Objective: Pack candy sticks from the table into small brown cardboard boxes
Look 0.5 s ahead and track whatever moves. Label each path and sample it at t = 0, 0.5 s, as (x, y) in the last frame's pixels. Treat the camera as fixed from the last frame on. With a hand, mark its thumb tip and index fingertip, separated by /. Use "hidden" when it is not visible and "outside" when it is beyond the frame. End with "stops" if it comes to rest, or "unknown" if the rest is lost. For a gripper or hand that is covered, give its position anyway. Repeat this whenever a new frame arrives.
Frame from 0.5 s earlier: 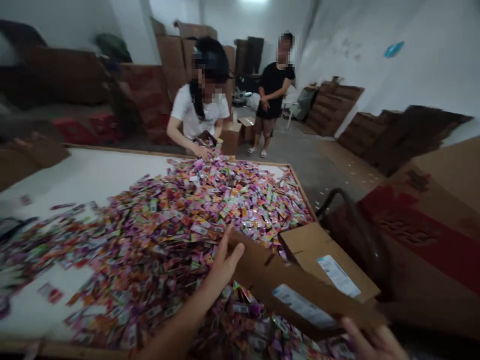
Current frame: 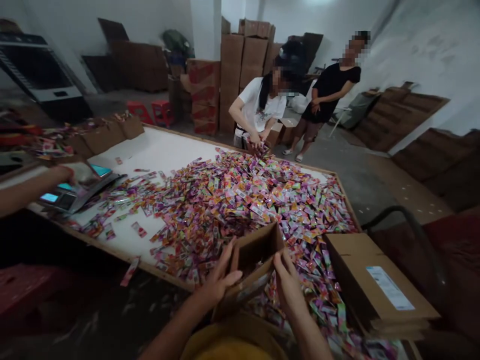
small brown cardboard box: (251, 266) (219, 285)
left hand: (232, 257)/(226, 234) (210, 269)/(216, 267)
right hand: (285, 253)/(276, 249) (247, 290)/(253, 264)

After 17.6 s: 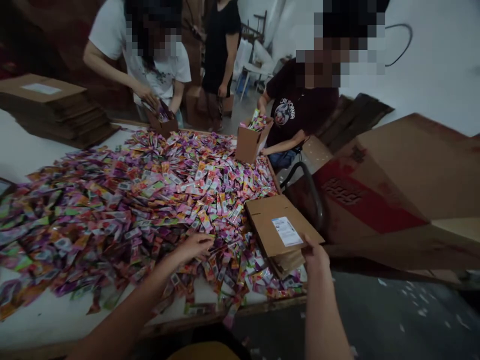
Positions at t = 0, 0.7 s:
left hand: (214, 242)/(214, 241) (75, 289)/(69, 278)

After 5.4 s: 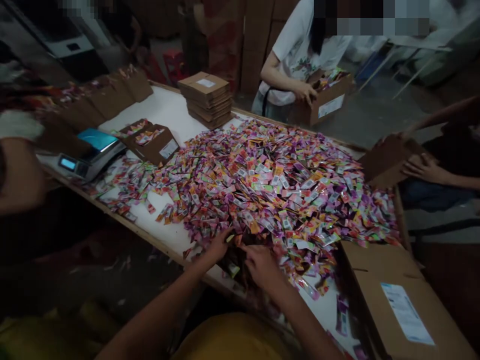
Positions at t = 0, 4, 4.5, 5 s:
small brown cardboard box: (244, 262) (135, 208) stops
small brown cardboard box: (401, 305) (158, 330) (203, 281) (223, 287)
left hand: (237, 240)/(236, 231) (183, 271)/(189, 248) (226, 281)/(219, 245) (220, 258)/(223, 243)

